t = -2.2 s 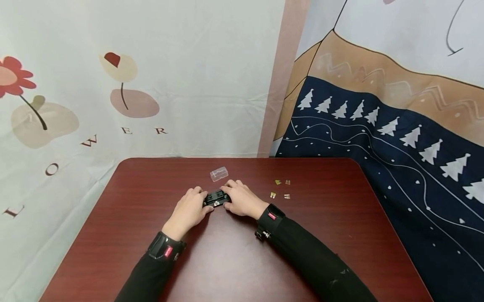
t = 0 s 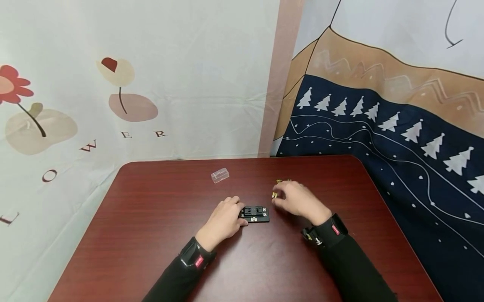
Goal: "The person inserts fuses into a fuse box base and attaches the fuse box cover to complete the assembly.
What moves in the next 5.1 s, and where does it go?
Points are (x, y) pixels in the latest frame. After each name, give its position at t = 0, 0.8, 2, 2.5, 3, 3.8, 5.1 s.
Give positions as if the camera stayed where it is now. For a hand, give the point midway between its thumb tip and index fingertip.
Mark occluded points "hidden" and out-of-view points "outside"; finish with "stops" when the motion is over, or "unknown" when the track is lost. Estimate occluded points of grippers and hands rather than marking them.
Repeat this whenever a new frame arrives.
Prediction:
brown blade fuse: hidden (287, 196) hidden hidden (272, 193) (260, 204) hidden
right hand: (275, 197) (292, 196) (292, 199) (292, 197) (276, 192) (262, 205) (259, 208)

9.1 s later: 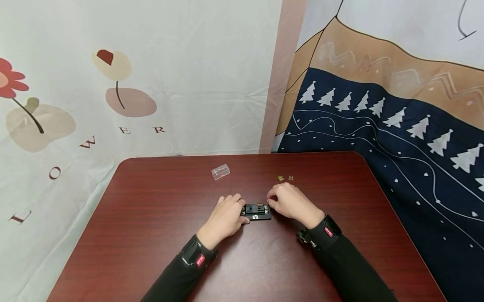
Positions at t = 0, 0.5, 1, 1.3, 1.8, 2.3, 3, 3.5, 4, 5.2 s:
yellow blade fuse: hidden (276, 192) (275, 191) (275, 192) (275, 194) (276, 194) (274, 194) (269, 200) (263, 207) hidden
right hand: (269, 202) (284, 189) (280, 190) (278, 191) (278, 192) (279, 194) (275, 196) (270, 202) (265, 209) (263, 213)

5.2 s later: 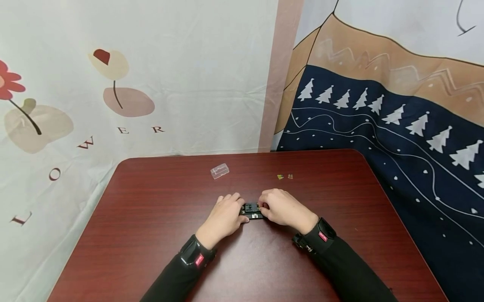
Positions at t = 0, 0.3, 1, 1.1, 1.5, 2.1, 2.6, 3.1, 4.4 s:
right hand: (262, 212) (262, 212) (262, 211) (262, 212) (262, 212) (265, 212) (267, 209) (282, 189) (292, 178)

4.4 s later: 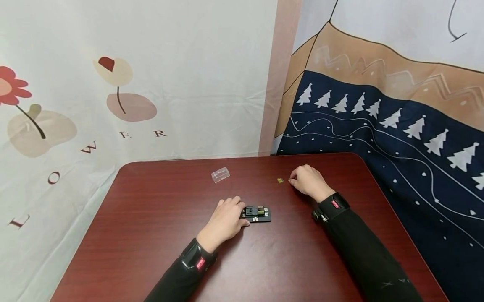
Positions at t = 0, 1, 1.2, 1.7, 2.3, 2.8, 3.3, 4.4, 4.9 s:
brown blade fuse: (290, 180) (279, 180) (276, 183) (261, 193) (251, 203) (248, 205) stops
right hand: (292, 180) (281, 182) (277, 185) (262, 195) (252, 205) (249, 208) stops

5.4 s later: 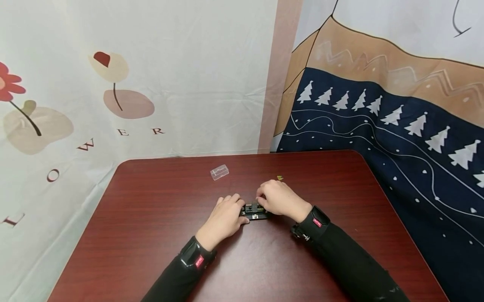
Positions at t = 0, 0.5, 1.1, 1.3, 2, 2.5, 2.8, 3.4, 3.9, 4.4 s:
yellow blade fuse: (280, 178) hidden hidden hidden hidden hidden hidden hidden (274, 177) (269, 178)
right hand: (259, 201) (280, 175) (281, 178) (280, 179) (281, 180) (280, 180) (280, 180) (282, 181) (277, 179) (270, 180)

